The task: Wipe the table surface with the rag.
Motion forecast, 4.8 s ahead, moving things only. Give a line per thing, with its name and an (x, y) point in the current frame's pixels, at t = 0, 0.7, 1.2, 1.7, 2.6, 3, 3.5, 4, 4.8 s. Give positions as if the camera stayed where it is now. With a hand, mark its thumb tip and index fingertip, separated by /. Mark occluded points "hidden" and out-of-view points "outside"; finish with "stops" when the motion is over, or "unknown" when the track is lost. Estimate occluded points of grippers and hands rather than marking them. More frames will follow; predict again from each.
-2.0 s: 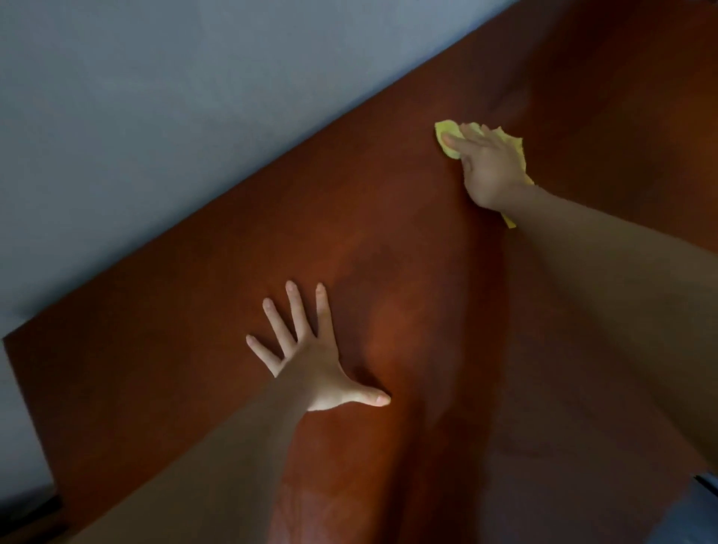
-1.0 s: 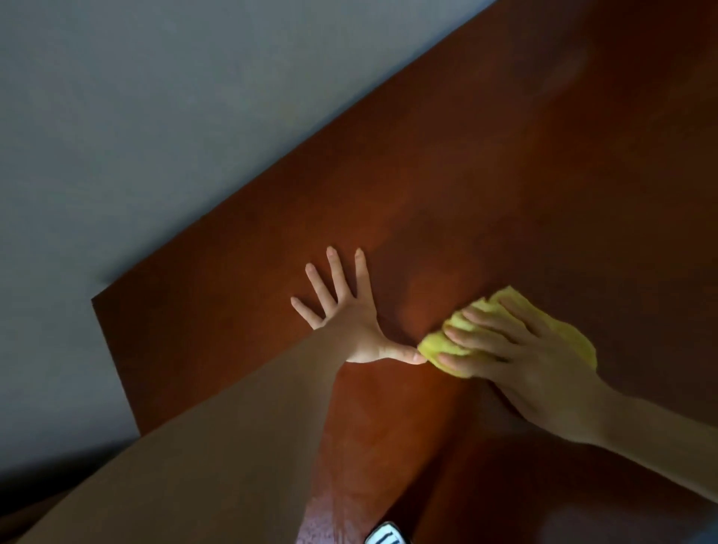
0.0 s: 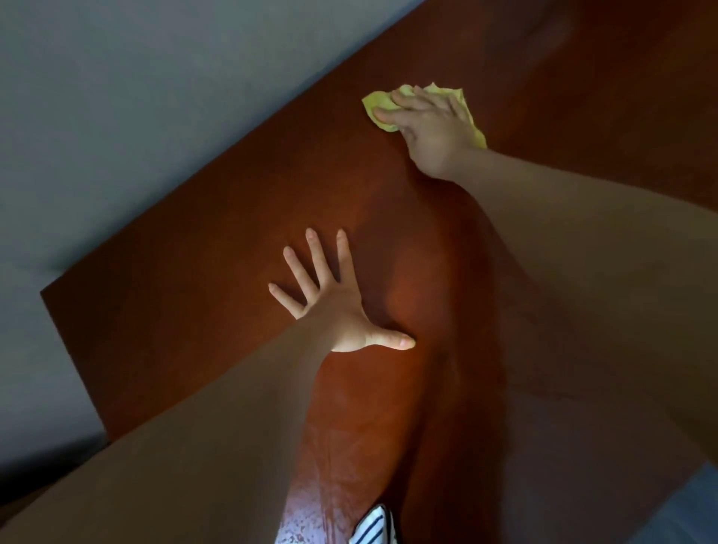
yellow rag: (424, 114) (467, 275) (491, 477) outside outside outside (161, 434) (123, 359) outside
left hand: (419, 353)/(341, 231) (419, 348)/(348, 233) (426, 504)/(360, 389) outside outside outside outside/(101, 542) outside/(103, 503) outside/(314, 484)
right hand: (405, 124)/(374, 108) (434, 287)/(403, 258) (462, 506)/(415, 475) outside outside outside (157, 462)/(126, 477) (127, 386)/(64, 388) outside

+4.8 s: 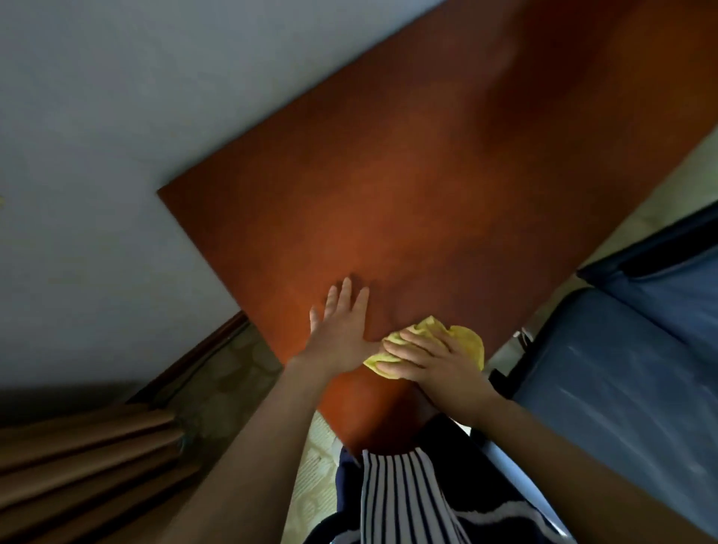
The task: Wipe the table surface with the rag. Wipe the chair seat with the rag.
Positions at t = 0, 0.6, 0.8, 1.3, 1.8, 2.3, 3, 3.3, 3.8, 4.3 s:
yellow rag: (429, 347) (557, 205) (566, 159) (543, 178) (428, 308) (342, 392) outside outside outside outside
left hand: (386, 342)/(363, 281) (460, 297)/(439, 219) (463, 294)/(441, 214) (444, 274)/(428, 210) (373, 314)/(368, 268) (341, 395)/(325, 343) outside outside outside outside
right hand: (415, 383)/(386, 372) (538, 215)/(516, 195) (556, 167)/(541, 141) (516, 180)/(503, 161) (390, 310)/(380, 281) (355, 388)/(333, 374) outside outside outside outside

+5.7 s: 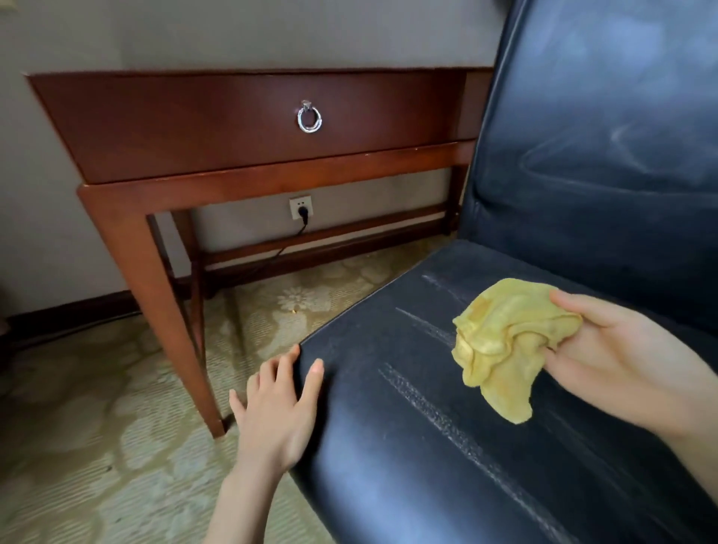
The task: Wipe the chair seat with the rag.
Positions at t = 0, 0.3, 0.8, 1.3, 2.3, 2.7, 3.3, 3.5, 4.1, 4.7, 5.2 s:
yellow rag: (510, 342) (631, 385) outside outside (672, 415) outside outside (612, 397) (469, 541) (621, 485) (405, 394)
black leather swivel chair: (572, 286) (563, 283) (504, 292) (502, 294) (496, 292) (496, 292) (496, 293) (490, 290) (492, 292) (495, 291) (499, 293)
left hand: (313, 360)/(298, 340) (320, 441)/(288, 415) outside/(370, 464) outside/(372, 473) outside/(373, 480) outside/(370, 477) outside/(373, 479) outside/(373, 477) outside/(362, 480) outside/(368, 480) outside/(363, 494)
right hand: (549, 288)/(490, 289) (682, 346)/(609, 323) outside/(697, 521) outside (643, 407)/(628, 406) outside/(462, 507) outside (597, 388)/(579, 380) outside/(402, 505) (603, 475)/(596, 482) (379, 403)/(370, 388)

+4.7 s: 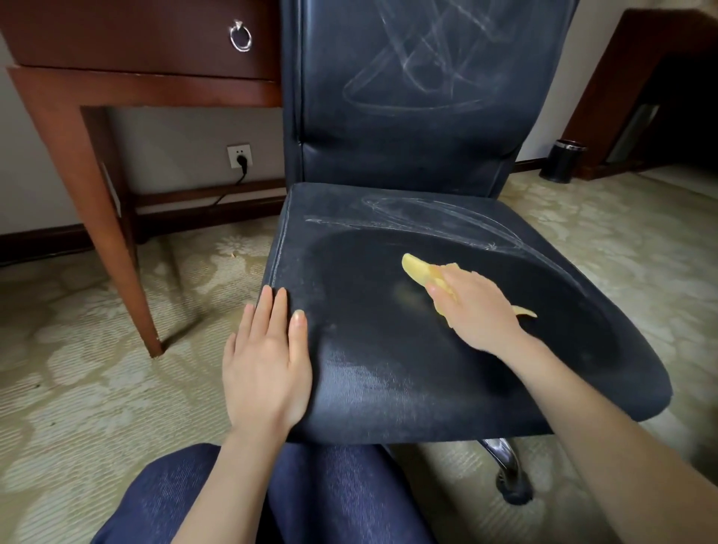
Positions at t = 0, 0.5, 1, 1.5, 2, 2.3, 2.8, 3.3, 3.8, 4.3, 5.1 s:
yellow rag: (447, 287) (314, 249) (344, 346) (502, 352) (323, 300) (319, 386) (461, 377) (348, 278) (304, 383) (490, 392) (482, 274)
black leather swivel chair: (399, 209) (396, 207) (399, 217) (401, 223) (402, 223) (405, 225) (411, 224) (406, 223) (408, 226) (420, 224) (424, 221)
left hand: (295, 318)/(280, 284) (287, 325)/(274, 284) (278, 375)/(270, 326) (264, 383)/(258, 334) (235, 376)/(225, 330) (226, 380)/(221, 335) (260, 377)/(254, 336) (247, 374)/(251, 334) (209, 384)/(209, 346) (288, 386)/(273, 333) (278, 363)/(250, 319)
right hand: (435, 280)/(435, 292) (293, 250)/(289, 249) (320, 360)/(310, 330) (495, 352)/(490, 332) (285, 300)/(282, 286) (279, 415)/(266, 390) (449, 382)/(432, 350) (325, 276)/(322, 279) (258, 419)/(253, 388) (477, 403)/(468, 373) (471, 262)/(467, 284)

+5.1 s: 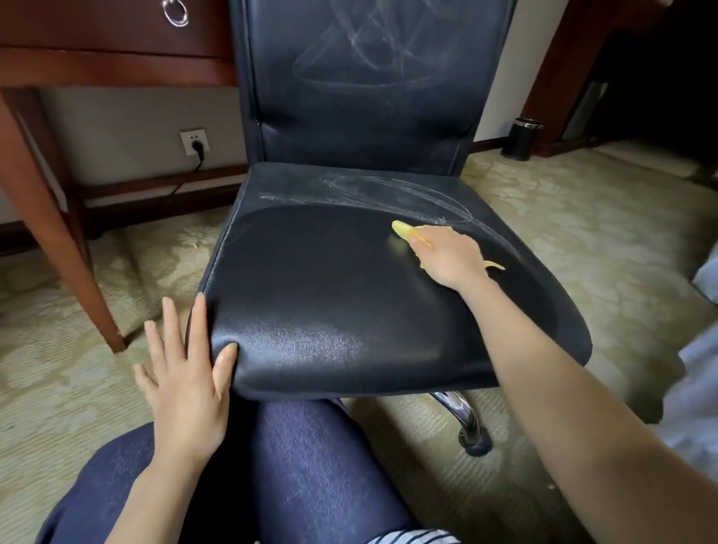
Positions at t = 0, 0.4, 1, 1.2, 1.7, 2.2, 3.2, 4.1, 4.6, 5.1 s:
yellow rag: (429, 242) (319, 303) (455, 318) (497, 287) (480, 242) (436, 282) (251, 313) (441, 303) (469, 262) (378, 320)
black leather swivel chair: (359, 188) (381, 192) (392, 195) (390, 193) (412, 199) (422, 207) (410, 218) (425, 220) (432, 221) (435, 220)
left hand: (228, 335)/(199, 296) (249, 347)/(219, 299) (262, 358)/(238, 309) (259, 354)/(239, 307) (229, 307)/(213, 275) (263, 335)/(260, 292) (196, 279)/(219, 265) (306, 305)/(308, 277) (291, 297)/(308, 275) (281, 279)/(305, 273)
right hand: (418, 231)/(415, 253) (297, 319)/(285, 296) (438, 311)/(431, 292) (488, 275)/(476, 279) (471, 230)/(461, 228) (429, 282)/(409, 269) (204, 355)/(213, 352) (445, 295)/(418, 286) (465, 254)/(453, 248) (362, 333)/(347, 313)

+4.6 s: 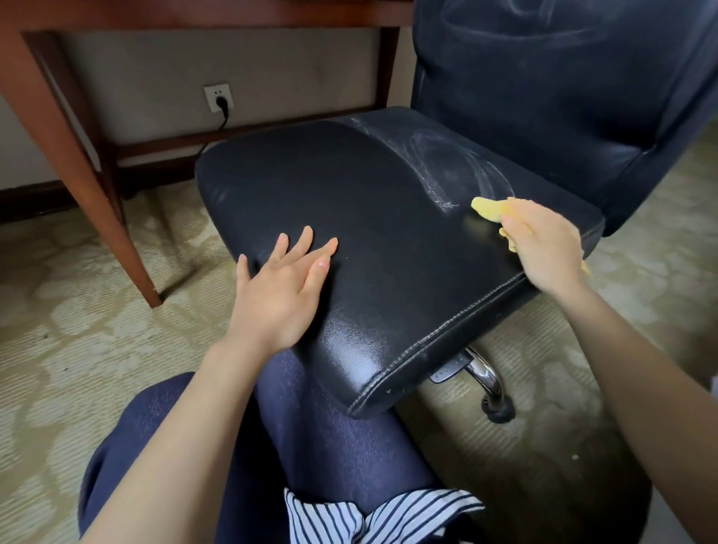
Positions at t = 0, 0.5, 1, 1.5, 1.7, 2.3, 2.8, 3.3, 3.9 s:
yellow rag: (512, 224) (410, 282) (360, 405) (480, 265) (521, 223) (488, 230) (406, 286) (538, 244) (586, 232)
black leather swivel chair: (477, 174) (479, 173) (474, 175) (475, 172) (476, 172) (486, 165) (499, 164) (501, 158) (501, 155)
left hand: (319, 256)/(336, 234) (309, 237)/(333, 232) (314, 240)/(335, 235) (312, 243)/(332, 235) (313, 244)/(333, 236) (307, 238)/(329, 235) (375, 228)/(367, 195) (397, 254)/(388, 214) (401, 246)/(386, 215)
right hand: (509, 214)/(495, 209) (394, 294)/(377, 274) (344, 426)/(325, 421) (490, 247)/(471, 247) (517, 205)/(494, 188) (483, 226)/(459, 212) (388, 288)/(379, 272) (542, 235)/(511, 216) (583, 226)/(595, 205)

